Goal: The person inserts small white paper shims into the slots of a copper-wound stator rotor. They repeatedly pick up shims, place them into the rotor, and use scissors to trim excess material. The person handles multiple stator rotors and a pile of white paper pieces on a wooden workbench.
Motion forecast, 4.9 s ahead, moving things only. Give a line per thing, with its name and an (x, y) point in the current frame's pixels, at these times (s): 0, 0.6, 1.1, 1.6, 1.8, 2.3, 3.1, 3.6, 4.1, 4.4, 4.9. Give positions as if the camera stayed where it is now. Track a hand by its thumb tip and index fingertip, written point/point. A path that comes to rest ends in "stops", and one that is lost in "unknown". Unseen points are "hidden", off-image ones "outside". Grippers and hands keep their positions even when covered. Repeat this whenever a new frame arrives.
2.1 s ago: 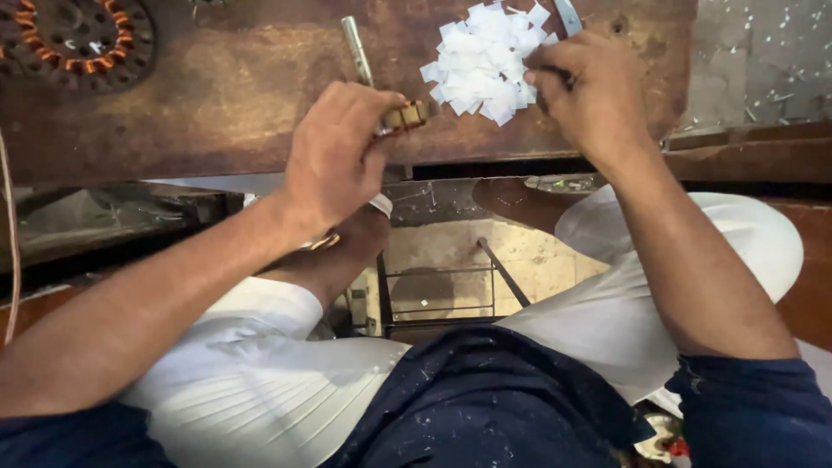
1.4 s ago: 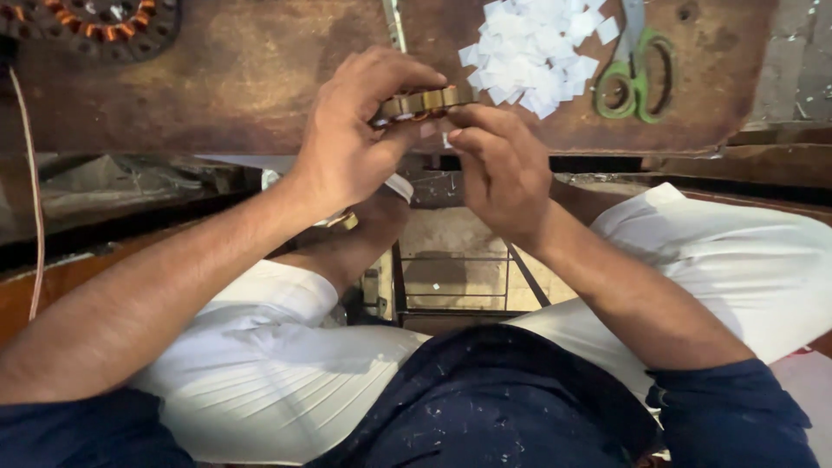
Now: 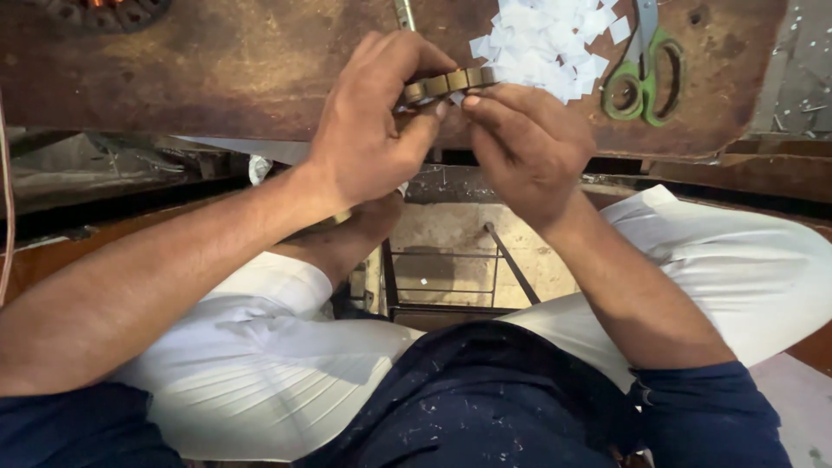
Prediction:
copper-wound stator with metal shaft: (445, 87) (454, 87) (457, 113) (423, 130) (425, 125) (443, 91) (479, 101) (453, 94) (412, 56) (449, 77) outside
small white paper shim: (456, 97) (451, 97) (456, 126) (442, 127) (436, 127) (423, 128) hidden hidden hidden hidden hidden
left hand: (430, 108)/(441, 75) (420, 109)/(452, 70) (447, 147)/(451, 90) (430, 183)/(436, 129) (428, 182)/(437, 133) (429, 159)/(436, 90) (420, 110)/(456, 71) (410, 103)/(444, 59) (399, 33)/outside (448, 67)/(450, 25) (484, 78)/(492, 61)
right hand: (475, 111)/(474, 99) (472, 108)/(463, 95) (480, 123)/(500, 84) (467, 152)/(466, 120) (458, 153)/(464, 124) (438, 118)/(450, 79) (462, 112)/(453, 69) (530, 144)/(549, 98) (523, 155)/(524, 129) (569, 98)/(573, 83) (516, 167)/(525, 127)

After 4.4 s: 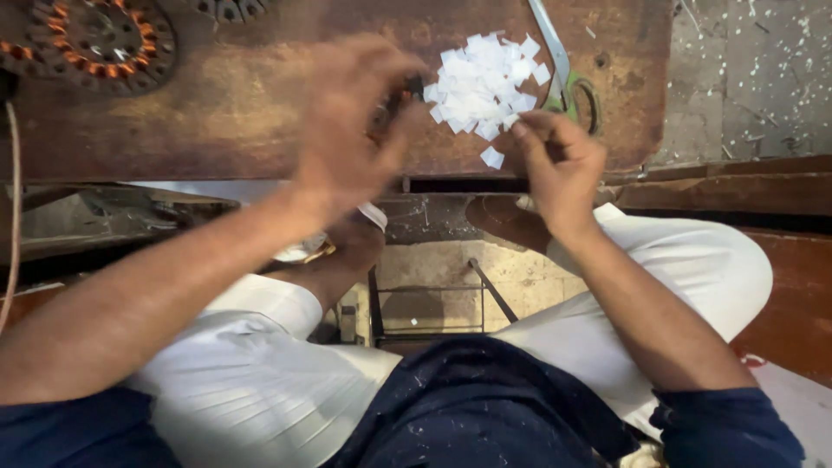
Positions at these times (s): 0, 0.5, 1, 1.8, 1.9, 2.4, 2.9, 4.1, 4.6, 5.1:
copper-wound stator with metal shaft: (387, 107) (301, 52) stops
green-handled scissors: (563, 81) (563, 81) (563, 81) (563, 81) (563, 81) (563, 81) (578, 86) (596, 82) stops
small white paper shim: (493, 157) (482, 161) (472, 114) (478, 113) (478, 115) (482, 111) (475, 104) hidden (489, 136) (495, 139)
left hand: (411, 112)/(408, 81) (443, 120)/(450, 107) (457, 116)/(462, 105) (467, 128)/(473, 107) (467, 128)/(475, 108) (469, 122)/(475, 105) (465, 110)/(473, 96) (475, 133)/(481, 116) (479, 142)/(488, 128) (480, 148)/(490, 131)
right hand: (519, 132)/(521, 121) (484, 193)/(486, 158) (489, 117)/(484, 113) (496, 117)/(490, 96) (494, 120)/(487, 100) (512, 123)/(510, 96) (570, 136)/(582, 60) (548, 134)/(561, 102) (503, 146)/(490, 139) (507, 149)/(497, 136)

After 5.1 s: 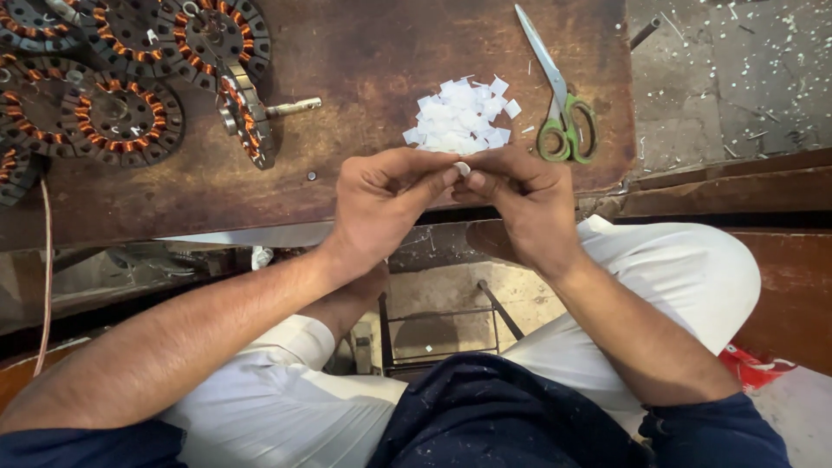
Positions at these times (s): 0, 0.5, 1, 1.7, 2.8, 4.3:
copper-wound stator with metal shaft: (244, 114) (244, 114) (244, 114) (271, 170) (317, 173) (321, 166)
small white paper shim: (463, 168) (466, 166) (452, 165) (511, 154) (414, 191) (403, 163)
left hand: (447, 177)/(455, 161) (450, 178)/(462, 166) (445, 180)/(441, 174) (313, 167)/(278, 98) (394, 182)/(398, 151) (389, 170)/(386, 150)
right hand: (475, 176)/(465, 164) (475, 172)/(467, 161) (463, 183)/(463, 168) (523, 154)/(515, 146) (427, 187)/(422, 188) (417, 173)/(411, 165)

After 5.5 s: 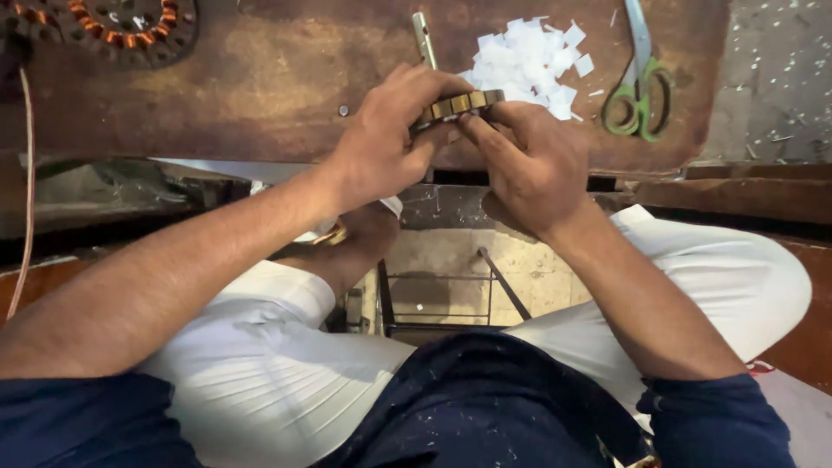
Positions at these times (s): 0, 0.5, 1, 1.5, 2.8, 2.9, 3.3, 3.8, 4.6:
copper-wound stator with metal shaft: (455, 107) (443, 140) (439, 161) (441, 164) (442, 98) (441, 99) (443, 151) (427, 115) (461, 159)
left hand: (446, 129)/(464, 89) (449, 170)/(453, 122) (433, 191)/(437, 149) (429, 190)/(432, 151) (441, 122)/(452, 81) (445, 126)/(456, 87) (436, 181)/(451, 150) (423, 139)/(416, 101) (436, 176)/(460, 150)
right hand: (481, 130)/(465, 113) (483, 148)/(512, 107) (465, 176)/(468, 141) (456, 178)/(467, 144) (470, 119)/(472, 106) (465, 121)/(471, 107) (461, 167)/(460, 127) (542, 219)/(608, 156) (491, 179)/(510, 135)

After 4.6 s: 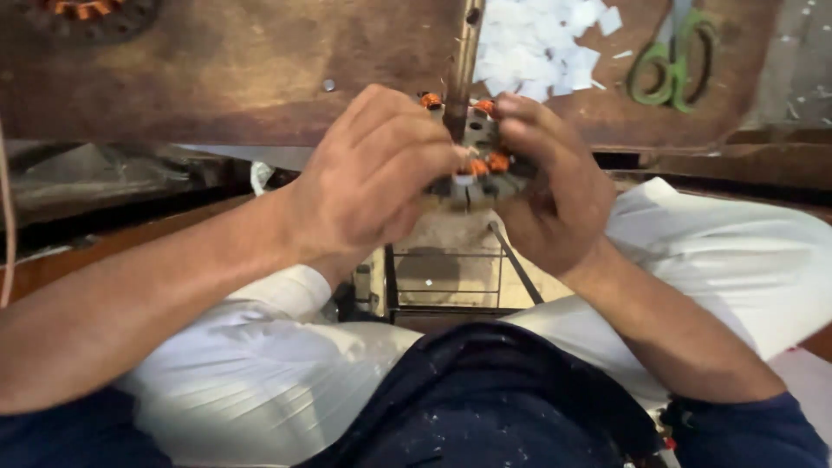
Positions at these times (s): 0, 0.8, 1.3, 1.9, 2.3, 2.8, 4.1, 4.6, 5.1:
copper-wound stator with metal shaft: (458, 156) (521, 186) (440, 107) (440, 92) (436, 116) (418, 120) (454, 101) (457, 102) (456, 93)
small white paper shim: hidden hidden hidden hidden (570, 80) (582, 80) (484, 135) (475, 118) (473, 105)
left hand: (429, 177)/(455, 150) (488, 216)/(511, 183) (433, 119)/(433, 85) (423, 106)/(437, 73) (450, 177)/(461, 46) (386, 132)/(410, 54) (453, 125)/(467, 84) (452, 128)/(463, 87) (447, 111)/(450, 88)
right hand: (493, 175)/(515, 126) (544, 198)/(607, 146) (474, 131)/(475, 76) (521, 101)/(534, 31) (575, 93)/(582, 73) (591, 77)/(590, 76) (493, 124)/(500, 121) (495, 129)/(491, 119) (488, 123)/(481, 113)

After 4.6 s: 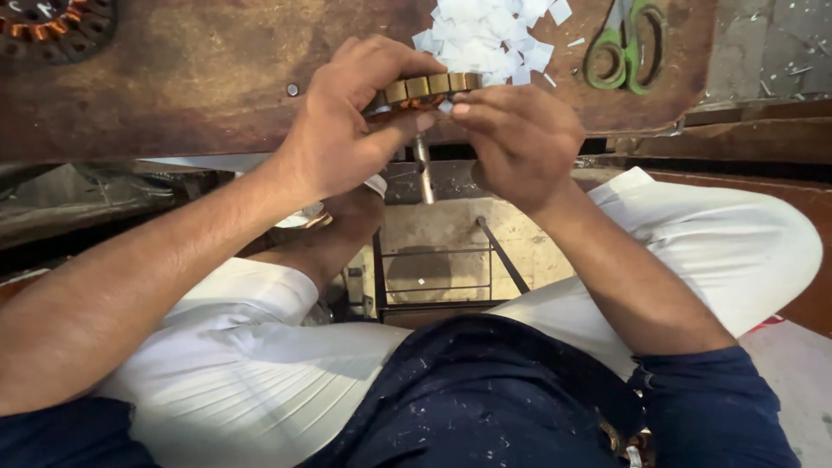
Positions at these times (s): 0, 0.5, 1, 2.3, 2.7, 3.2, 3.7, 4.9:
copper-wound stator with metal shaft: (422, 91) (420, 82) (418, 87) (429, 90) (375, 64) (366, 46) (352, 22) (352, 22)
green-handled scissors: (624, 26) (624, 26) (624, 26) (624, 26) (624, 26) (622, 48) (541, 110) (524, 91)
small white paper shim: (446, 107) (441, 93) (437, 99) (443, 100) (525, 59) (518, 45) (509, 26) (506, 34)
left hand: (423, 118)/(429, 77) (416, 101)/(417, 77) (413, 109)/(422, 77) (420, 111)/(431, 77) (379, 16)/outside (474, 32)/(483, 4) (488, 41)/(494, 7) (486, 41)/(500, 6)
right hand: (467, 117)/(461, 107) (459, 111)/(448, 101) (456, 117)/(451, 97) (456, 121)/(459, 109) (528, 69)/(525, 34) (579, 85)/(612, 26) (495, 205)/(554, 72) (468, 203)/(533, 57)

